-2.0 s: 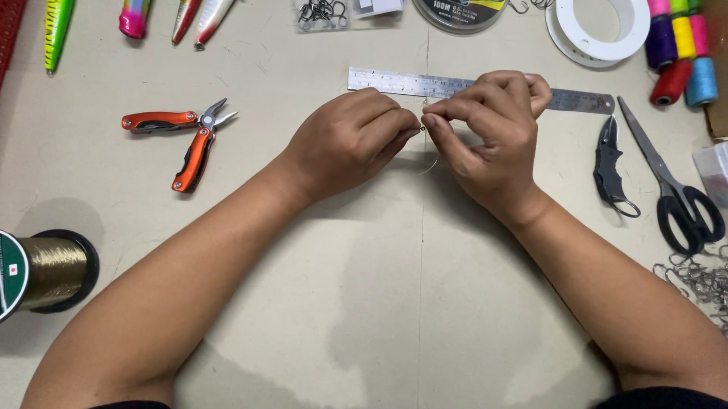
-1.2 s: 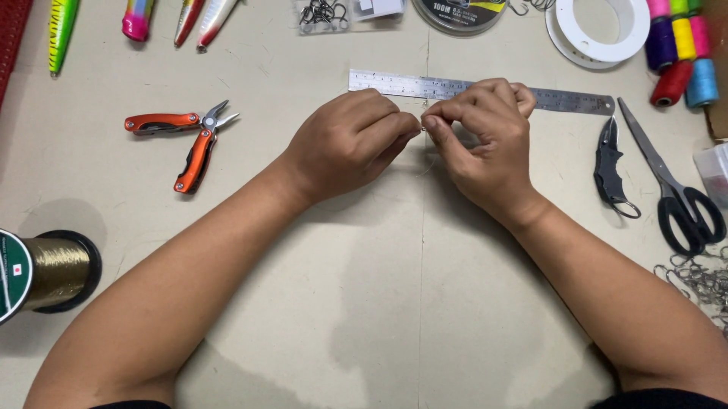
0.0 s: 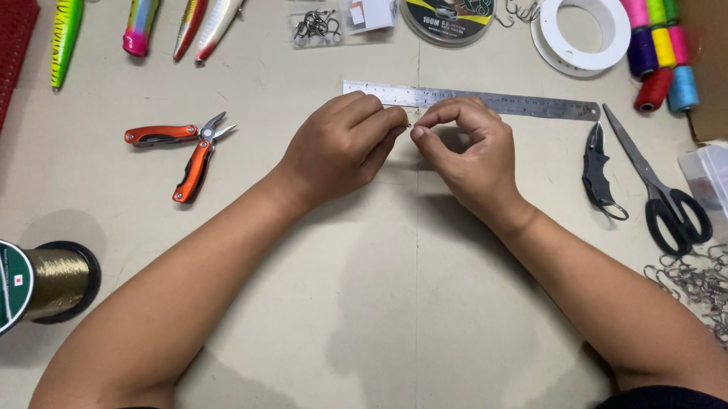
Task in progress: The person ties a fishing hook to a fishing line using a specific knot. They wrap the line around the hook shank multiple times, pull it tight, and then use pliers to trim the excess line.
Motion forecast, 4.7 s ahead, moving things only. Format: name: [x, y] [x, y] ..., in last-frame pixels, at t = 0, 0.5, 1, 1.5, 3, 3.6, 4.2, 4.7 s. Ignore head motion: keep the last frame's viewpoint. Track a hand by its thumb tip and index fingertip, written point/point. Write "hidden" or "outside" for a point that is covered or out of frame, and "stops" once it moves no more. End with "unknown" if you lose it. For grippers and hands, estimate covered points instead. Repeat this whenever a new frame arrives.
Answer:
small metal fishing hook: [407, 125] [407, 128] [400, 130] [401, 131] [411, 140] [399, 117] stops
thin clear fishing line: [413, 132] [415, 137] [405, 138] [403, 137] [412, 145] [404, 124] [406, 158] [401, 162]
left hand: [393, 123]/[407, 119] [392, 125]/[403, 122] [387, 131]/[403, 123] [390, 130]/[404, 124] [400, 131]/[402, 139] [391, 116]/[391, 118] [385, 122]/[395, 117] [388, 126]/[397, 123]
right hand: [414, 127]/[418, 124] [422, 139]/[426, 120] [423, 138]/[405, 135] [404, 137]/[404, 134] [407, 133]/[412, 134] [419, 135]/[420, 109] [408, 161]/[407, 163] [406, 137]/[405, 127]

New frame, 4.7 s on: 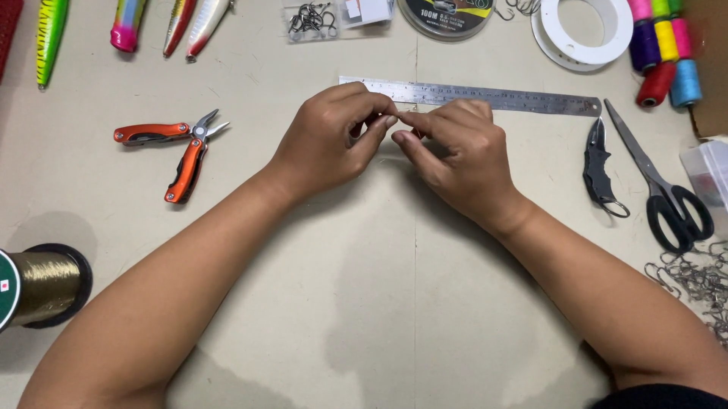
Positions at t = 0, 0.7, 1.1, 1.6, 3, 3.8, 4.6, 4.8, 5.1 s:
small metal fishing hook: [396, 115] [403, 120] [408, 129] [415, 135] [405, 123] [412, 132] [414, 134] [407, 124] [404, 115]
thin clear fishing line: [398, 156] [404, 137] [410, 132] [418, 139] [404, 128] [415, 133] [416, 137] [410, 128] [406, 123]
left hand: [385, 119]/[394, 116] [389, 120]/[397, 118] [394, 126]/[403, 124] [402, 132]/[407, 133] [394, 123]/[397, 124] [398, 126]/[396, 130] [402, 126]/[401, 133] [398, 121]/[395, 124] [395, 117]/[398, 118]
right hand: [403, 130]/[402, 119] [405, 134]/[405, 135] [413, 122]/[417, 122] [419, 116]/[420, 116] [401, 132]/[404, 126] [418, 119]/[423, 120] [414, 131]/[416, 131] [448, 106]/[434, 90] [408, 132]/[405, 124]

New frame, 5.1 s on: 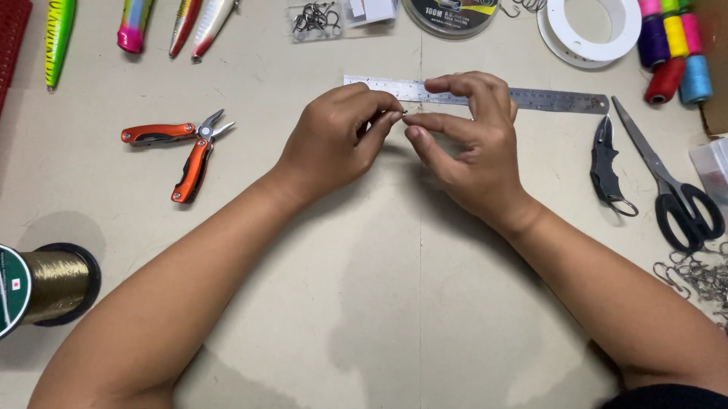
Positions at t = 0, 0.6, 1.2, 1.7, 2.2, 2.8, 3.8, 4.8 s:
small metal fishing hook: [404, 111] [408, 116] [414, 126] [417, 131] [417, 132] [411, 118] [415, 123] [408, 113]
thin clear fishing line: [405, 119] [404, 129] [417, 125] [421, 132] [421, 136] [413, 121] [418, 124] [402, 135]
left hand: [395, 114]/[397, 115] [390, 116]/[394, 116] [395, 118]/[401, 125] [404, 123]/[405, 130] [402, 125]/[409, 128] [400, 117]/[400, 117] [399, 126]/[407, 122] [392, 112]/[395, 115]
right hand: [408, 128]/[405, 120] [405, 131]/[408, 132] [420, 112]/[424, 115] [420, 115]/[424, 118] [417, 122]/[420, 119] [418, 122]/[419, 108] [418, 124]/[422, 125] [406, 133]/[402, 131]

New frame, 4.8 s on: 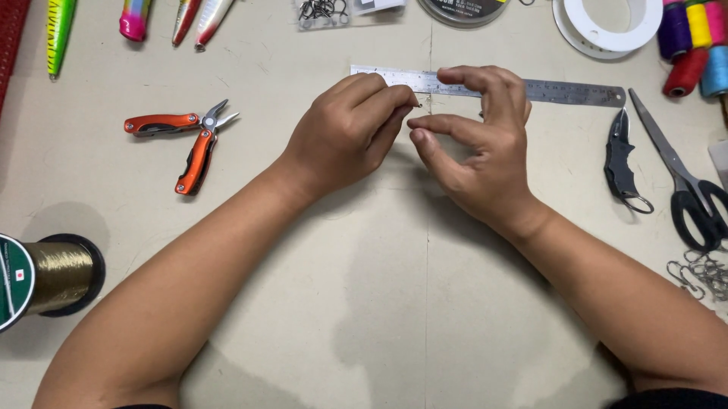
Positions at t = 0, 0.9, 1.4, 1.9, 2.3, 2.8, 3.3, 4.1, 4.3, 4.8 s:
small metal fishing hook: [419, 105] [421, 110] [429, 120] [428, 123] [422, 115] [417, 105] [418, 109] stops
thin clear fishing line: [412, 127] [419, 125] [431, 118] [430, 126] [438, 154] [419, 110] [411, 129] [419, 133] [420, 133] [426, 114]
left hand: [402, 103]/[405, 106] [406, 106]/[407, 110] [411, 111]/[414, 120] [414, 116]/[420, 119] [402, 111]/[413, 114] [400, 105]/[408, 105] [403, 107]/[407, 108] stops
right hand: [415, 125]/[412, 124] [427, 121]/[426, 125] [437, 103]/[438, 109] [427, 114]/[427, 116] [419, 122]/[424, 122] [420, 118]/[421, 104] [413, 129]/[418, 131] [426, 125]/[427, 134] [429, 123]/[427, 134] [440, 111]/[442, 100]

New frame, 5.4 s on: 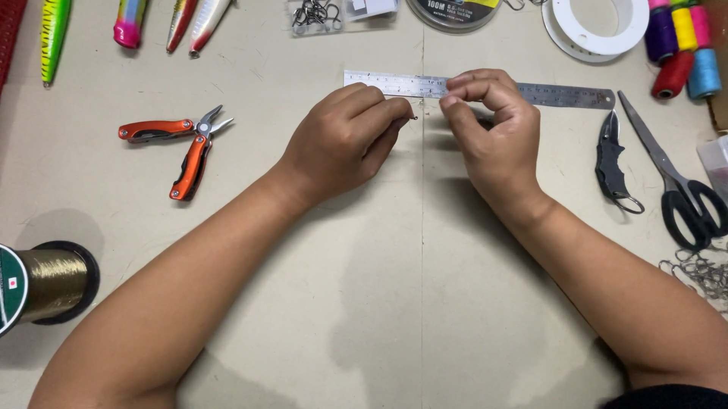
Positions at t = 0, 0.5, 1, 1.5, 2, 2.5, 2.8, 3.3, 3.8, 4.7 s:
thin clear fishing line: [428, 114] [402, 131] [403, 120] [415, 116] [421, 125] [420, 130] [414, 120] [405, 113] [402, 127] [421, 130]
right hand: [449, 96]/[450, 104] [403, 131]/[406, 131] [401, 122]/[407, 122] [422, 105]/[429, 113] [421, 109]/[424, 110] [411, 124]/[414, 124] [451, 99]/[432, 89] [404, 122]/[406, 103] [402, 125]/[406, 130] [419, 116]/[421, 117]

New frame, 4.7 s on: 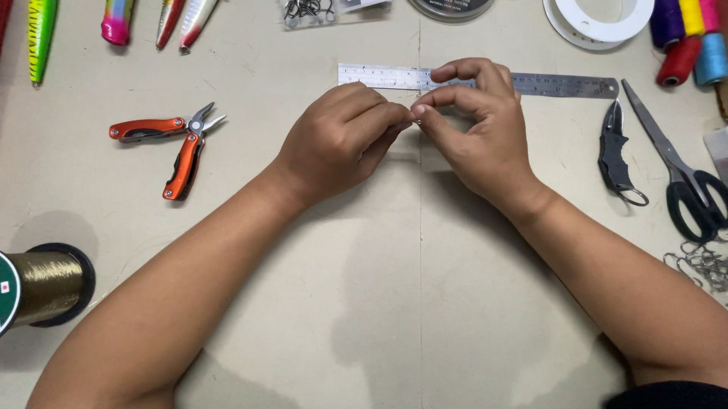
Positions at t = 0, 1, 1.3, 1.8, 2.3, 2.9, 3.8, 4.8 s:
small metal fishing hook: [416, 120] [399, 96] [401, 100] [400, 98] [404, 105] [404, 106] [405, 104] [413, 116]
thin clear fishing line: [417, 123] [401, 108] [398, 111] [391, 140] [410, 105] [409, 105] [396, 117] [415, 119]
left hand: [401, 116]/[408, 116] [386, 101]/[389, 97] [390, 105]/[395, 103] [386, 104]/[390, 98] [390, 107]/[397, 107] [391, 108]/[395, 109] [389, 106]/[395, 105] [399, 114]/[402, 114]
right hand: [415, 108]/[417, 109] [404, 112]/[403, 106] [394, 121]/[398, 108] [395, 125]/[406, 128] [412, 106]/[416, 112] [412, 103]/[425, 65] [398, 114]/[401, 120] [414, 104]/[416, 106]

